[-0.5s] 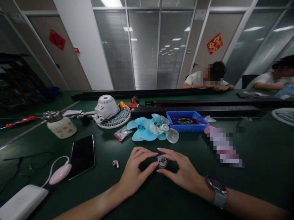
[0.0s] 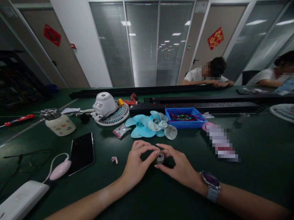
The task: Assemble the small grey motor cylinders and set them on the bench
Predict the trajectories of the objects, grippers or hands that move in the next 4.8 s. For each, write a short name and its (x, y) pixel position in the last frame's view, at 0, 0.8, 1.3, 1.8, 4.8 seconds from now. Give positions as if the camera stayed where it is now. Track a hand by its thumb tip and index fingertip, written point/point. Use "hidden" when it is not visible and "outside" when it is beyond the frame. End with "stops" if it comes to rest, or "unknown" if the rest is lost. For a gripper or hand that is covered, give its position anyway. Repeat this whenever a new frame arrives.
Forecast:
small grey motor cylinder: (160, 158) (161, 159) (205, 159) (280, 158) hidden
tiny dark metal motor part: (158, 152) (154, 156) (153, 157) (153, 157) hidden
left hand: (126, 151)/(128, 150) (121, 157)/(123, 154) (117, 151)/(119, 145) (110, 150)/(115, 152) (120, 158)/(120, 158)
right hand: (128, 167)/(128, 145) (128, 169)/(125, 152) unknown

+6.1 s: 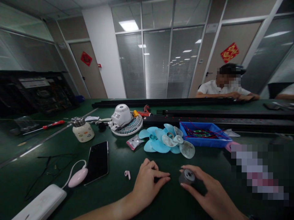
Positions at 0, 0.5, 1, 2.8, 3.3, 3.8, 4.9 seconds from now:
small grey motor cylinder: (187, 178) hidden hidden hidden hidden hidden (185, 185)
tiny dark metal motor part: (170, 176) (169, 176) (169, 176) hidden hidden hidden (176, 181)
left hand: (141, 178)/(143, 173) (136, 171)/(139, 166) (128, 165)/(131, 168) (129, 170)/(131, 176) (131, 172)/(133, 177) (133, 173)/(136, 176) (139, 178)/(142, 175)

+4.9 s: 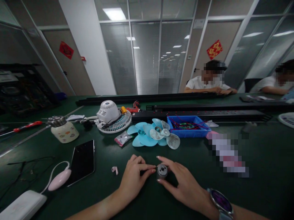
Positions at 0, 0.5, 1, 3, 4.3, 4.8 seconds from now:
small grey motor cylinder: (162, 171) hidden hidden (258, 165) (166, 173) (220, 174)
left hand: (124, 170)/(127, 167) (117, 162)/(120, 158) (117, 163)/(118, 158) (113, 165)/(117, 158) (122, 169)/(127, 165) (114, 160)/(119, 159)

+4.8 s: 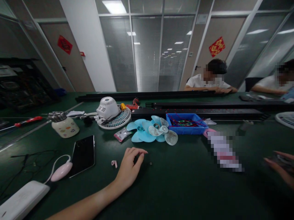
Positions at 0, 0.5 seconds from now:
small grey motor cylinder: (210, 166) (282, 167)
left hand: (112, 154)/(117, 154) (108, 153)/(111, 157)

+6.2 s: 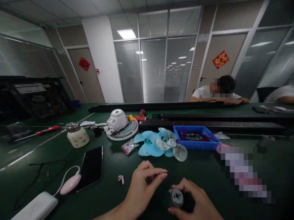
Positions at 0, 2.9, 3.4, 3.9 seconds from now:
small grey motor cylinder: (176, 198) hidden hidden (216, 182)
left hand: (138, 178)/(140, 175) (124, 174)/(127, 171) (125, 175)/(128, 172) (138, 188)/(138, 172)

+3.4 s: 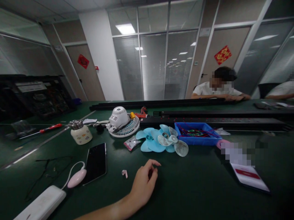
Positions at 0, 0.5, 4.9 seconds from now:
small grey motor cylinder: hidden (213, 174) (227, 178)
left hand: (126, 169)/(129, 166) (139, 181)/(139, 166) (132, 175)/(135, 172)

